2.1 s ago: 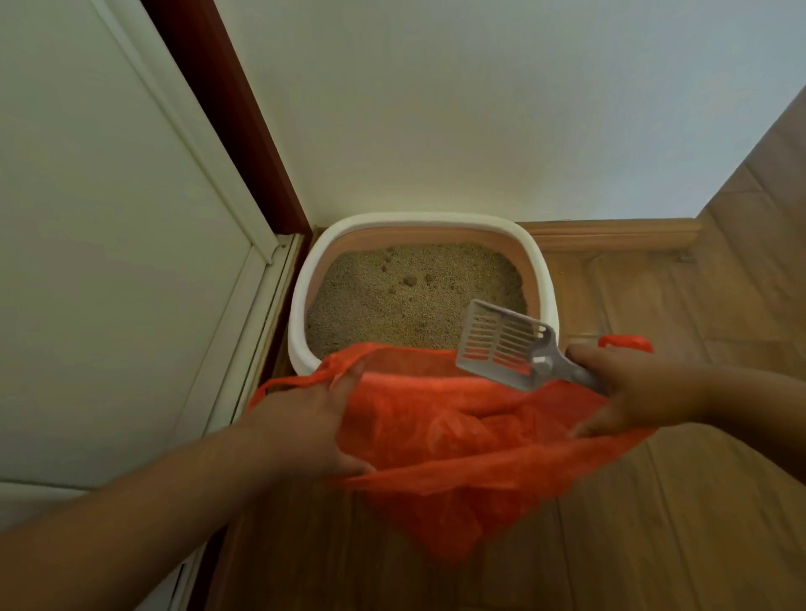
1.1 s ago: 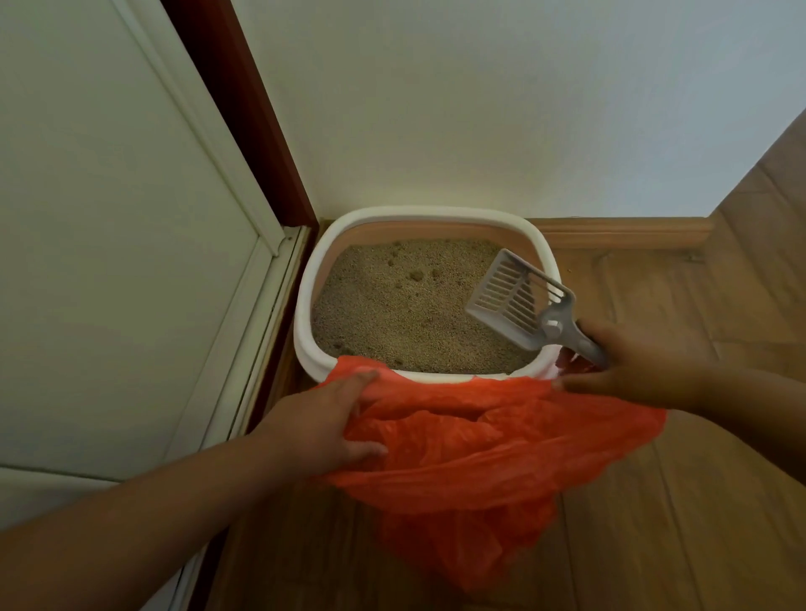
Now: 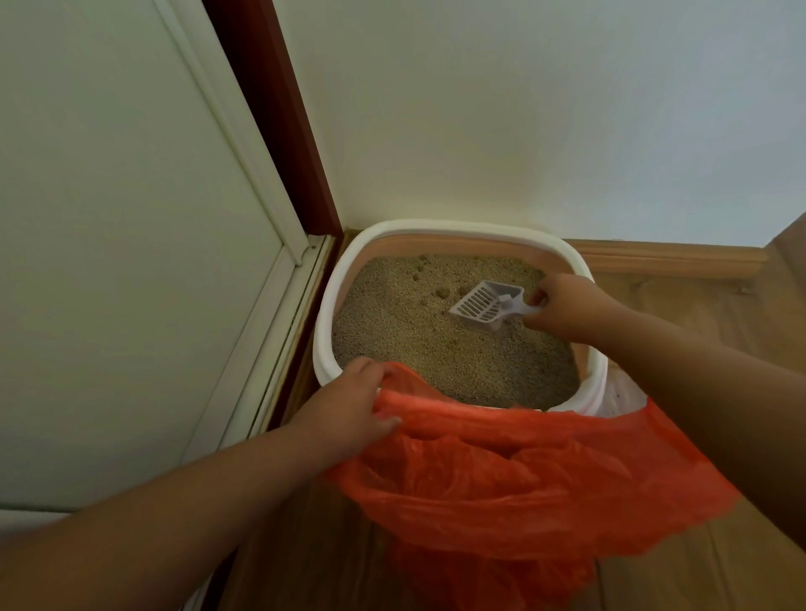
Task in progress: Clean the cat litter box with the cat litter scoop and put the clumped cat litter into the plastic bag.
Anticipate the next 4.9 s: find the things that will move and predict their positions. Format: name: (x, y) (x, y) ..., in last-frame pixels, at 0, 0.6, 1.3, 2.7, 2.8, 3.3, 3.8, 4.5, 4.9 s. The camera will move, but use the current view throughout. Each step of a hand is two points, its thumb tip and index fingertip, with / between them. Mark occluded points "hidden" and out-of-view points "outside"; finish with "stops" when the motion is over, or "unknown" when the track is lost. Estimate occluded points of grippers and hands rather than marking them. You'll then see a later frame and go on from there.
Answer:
gray slotted litter scoop: (499, 305) (487, 309) (449, 292) (513, 311) (514, 315) (521, 320) (539, 409) (523, 427) (523, 383)
red plastic bag: (516, 489) (515, 482) (495, 471) (537, 494) (540, 498) (527, 493) (531, 506) (532, 507) (527, 499)
left hand: (403, 414)/(398, 367) (397, 404)/(396, 354) (393, 397)/(393, 350) (445, 433)/(431, 344) (436, 442)/(430, 345) (428, 400)/(416, 344) (412, 458)/(404, 338) (419, 453)/(418, 339) (420, 436)/(417, 370)
right hand: (522, 318)/(534, 312) (507, 317)/(512, 321) (467, 297)/(473, 305) (556, 346)/(554, 321) (557, 349)/(555, 325) (566, 355)/(563, 333) (614, 408)/(583, 389) (580, 409)/(538, 410) (591, 385)/(576, 367)

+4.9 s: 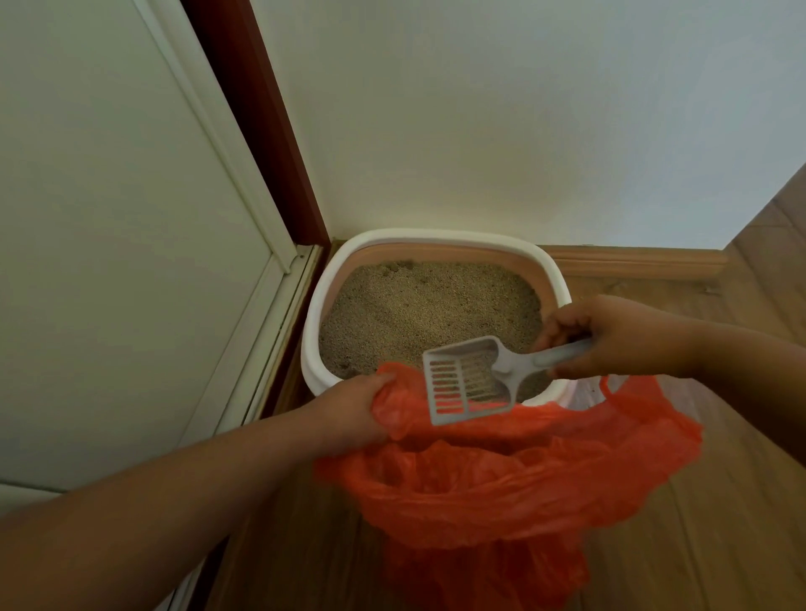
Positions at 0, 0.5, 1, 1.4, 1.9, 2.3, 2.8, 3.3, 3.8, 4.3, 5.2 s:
gray slotted litter scoop: (492, 373) (484, 363) (464, 368) (481, 372) (465, 380) (426, 380) (392, 370) (370, 356) (374, 336) (445, 323) (450, 333)
red plastic bag: (501, 485) (495, 485) (482, 481) (488, 479) (484, 480) (472, 480) (450, 478) (432, 469) (452, 472) (487, 476) (486, 476)
left hand: (401, 428)/(399, 367) (379, 434)/(386, 428) (373, 432)/(373, 427) (376, 432)/(379, 425) (375, 429)/(375, 428) (370, 428)/(372, 424) (364, 421)/(366, 419) (358, 414)/(362, 407) (364, 410)/(368, 402) (388, 405)/(390, 404) (384, 407)/(391, 388)
right hand: (553, 372)/(539, 356) (516, 360)/(514, 355) (491, 364)/(486, 359) (506, 365)/(499, 362) (482, 380)/(490, 384) (445, 384)/(445, 384) (410, 375)/(412, 374) (394, 361)/(393, 353) (412, 352)/(408, 341) (483, 340)/(480, 325) (492, 349)/(489, 335)

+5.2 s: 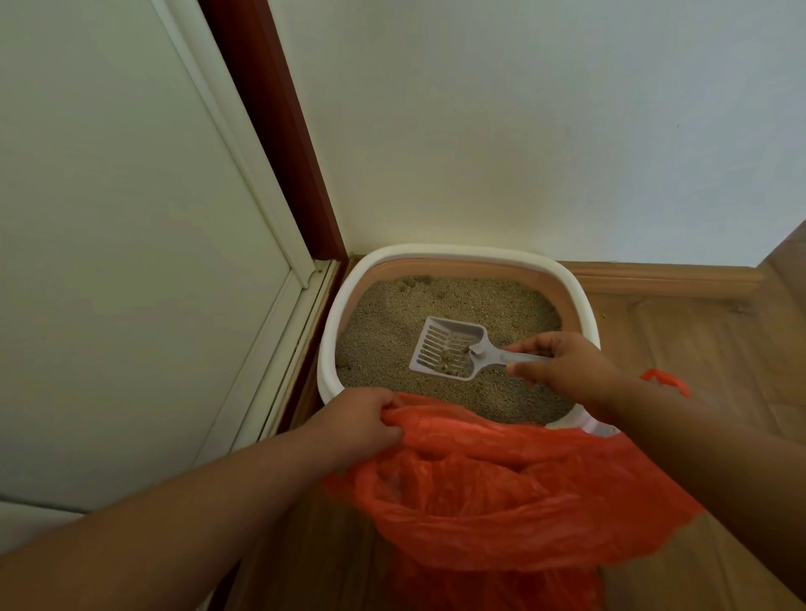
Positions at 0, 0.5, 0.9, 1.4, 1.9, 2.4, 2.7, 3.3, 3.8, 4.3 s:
gray slotted litter scoop: (469, 352) (481, 350) (491, 381) (489, 404) (497, 398) (499, 449) (481, 442) (498, 321) (473, 304) (440, 299)
red plastic bag: (506, 504) (510, 500) (512, 499) (504, 499) (500, 503) (515, 512) (510, 512) (505, 487) (475, 466) (451, 450)
left hand: (401, 427)/(407, 407) (403, 428)/(408, 381) (390, 397)/(411, 369) (410, 432)/(415, 369) (411, 505)/(416, 364) (424, 493)/(410, 363) (418, 498)/(416, 368) (393, 445)/(395, 369) (385, 421)/(396, 386) (380, 420)/(390, 405)
right hand: (513, 370)/(509, 355) (525, 367)/(521, 352) (551, 377)/(534, 360) (549, 393)/(523, 381) (556, 390)/(531, 374) (538, 422)/(509, 428) (522, 413)/(498, 421) (546, 339)/(537, 322) (480, 304)/(488, 319) (455, 304)/(454, 306)

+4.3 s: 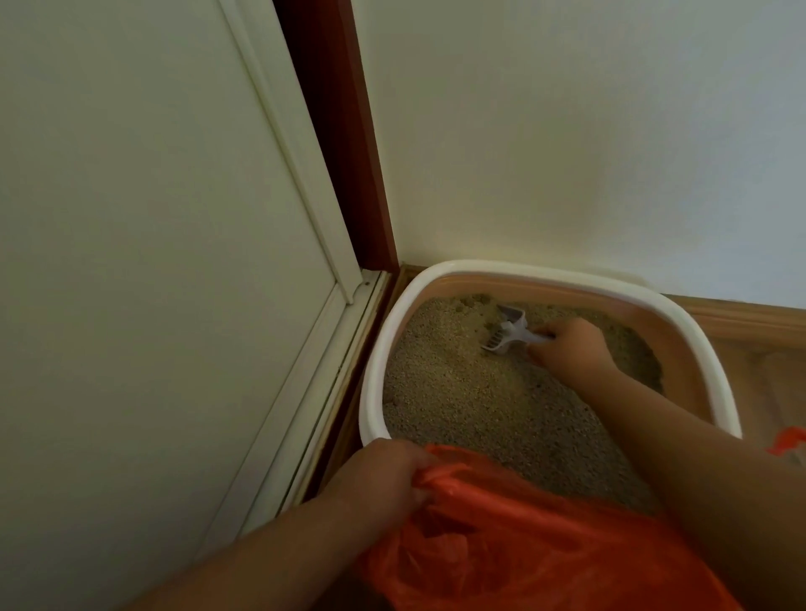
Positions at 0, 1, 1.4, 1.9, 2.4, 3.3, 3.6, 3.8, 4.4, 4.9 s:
gray slotted litter scoop: (511, 331) (518, 333) (490, 330) (460, 320) (485, 398) (449, 382) (535, 372) (583, 376) (660, 391) (650, 393)
red plastic bag: (529, 548) (519, 538) (500, 533) (490, 532) (547, 552) (526, 564) (573, 588) (606, 609) outside outside
left hand: (437, 491)/(447, 468) (434, 486)/(449, 468) (430, 486)/(450, 469) (430, 490)/(448, 473) (439, 487)/(451, 469) (438, 490)/(453, 446) (448, 504)/(464, 442) (487, 519)/(497, 441) (512, 485)/(537, 431) (507, 490)/(518, 417)
right hand: (531, 341)/(529, 342) (553, 348)/(550, 337) (509, 348)/(512, 338) (484, 356)/(488, 339) (537, 414)/(525, 399) (504, 410)/(490, 389) (601, 407)/(584, 384) (656, 423)/(637, 391) (744, 447)/(734, 416) (736, 448)/(726, 415)

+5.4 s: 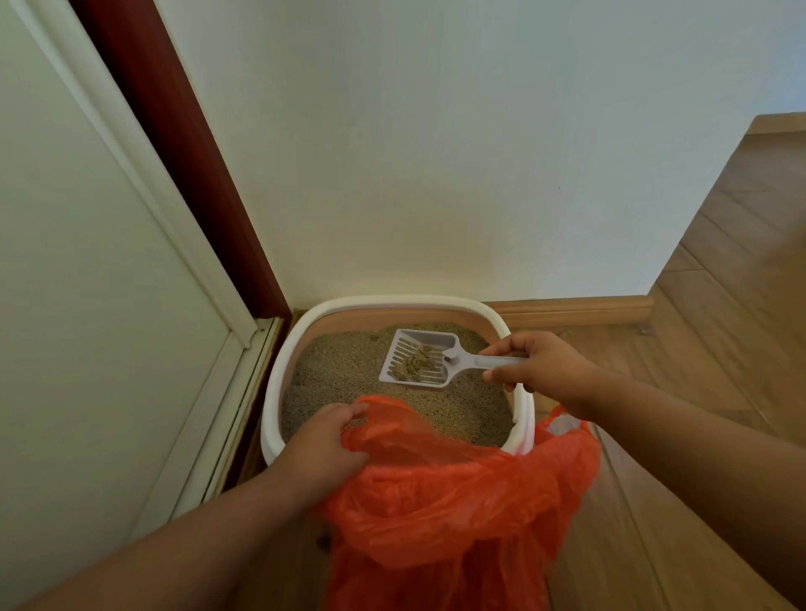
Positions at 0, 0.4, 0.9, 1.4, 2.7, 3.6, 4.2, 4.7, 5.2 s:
gray slotted litter scoop: (442, 359) (441, 374) (438, 370) (448, 438) (443, 475) (463, 378) (468, 422) (420, 437) (342, 434)
red plastic bag: (453, 510) (446, 520) (443, 530) (444, 547) (447, 554) (448, 548) (437, 547) (425, 547) (392, 539)
left hand: (367, 452)/(371, 395) (383, 495)/(371, 402) (349, 467)/(375, 453) (374, 568)/(374, 418) (359, 551)/(372, 426) (363, 530)/(355, 524) (358, 519)/(365, 519) (355, 509)/(363, 508) (333, 506)/(349, 497)
right hand: (488, 380)/(485, 361) (490, 390)/(484, 372) (490, 386)/(481, 366) (504, 429)/(483, 410) (490, 450)/(464, 447) (502, 380)/(497, 368) (496, 409)/(491, 402) (446, 439)/(439, 432) (367, 438)/(363, 433)

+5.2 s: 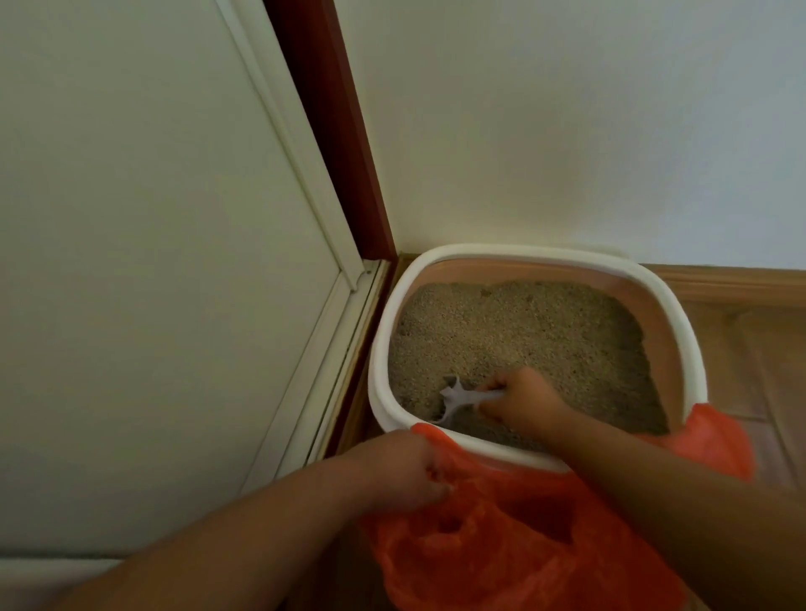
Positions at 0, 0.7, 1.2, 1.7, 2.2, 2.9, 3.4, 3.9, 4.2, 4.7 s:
gray slotted litter scoop: (455, 398) (505, 336) (546, 321) (602, 344) (598, 335) (532, 305) (469, 312) (482, 308) (506, 331) (472, 335)
red plastic bag: (523, 535) (555, 536) (580, 542) (582, 536) (577, 523) (550, 491) (504, 480) (518, 475) (537, 481) (520, 480)
left hand: (454, 483)/(469, 475) (471, 477)/(457, 492) (490, 473)/(465, 484) (480, 450)/(463, 452) (465, 426)/(467, 425) (457, 413)/(459, 413) (453, 410)/(457, 410) stops
right hand: (482, 408)/(478, 401) (552, 374)/(549, 352) (593, 364)/(594, 344) (640, 374)/(641, 361) (626, 349)/(626, 346) (557, 320)/(559, 308) (479, 332)/(480, 322) (518, 339)/(513, 321) (550, 348)/(541, 334) (506, 351)/(499, 337)

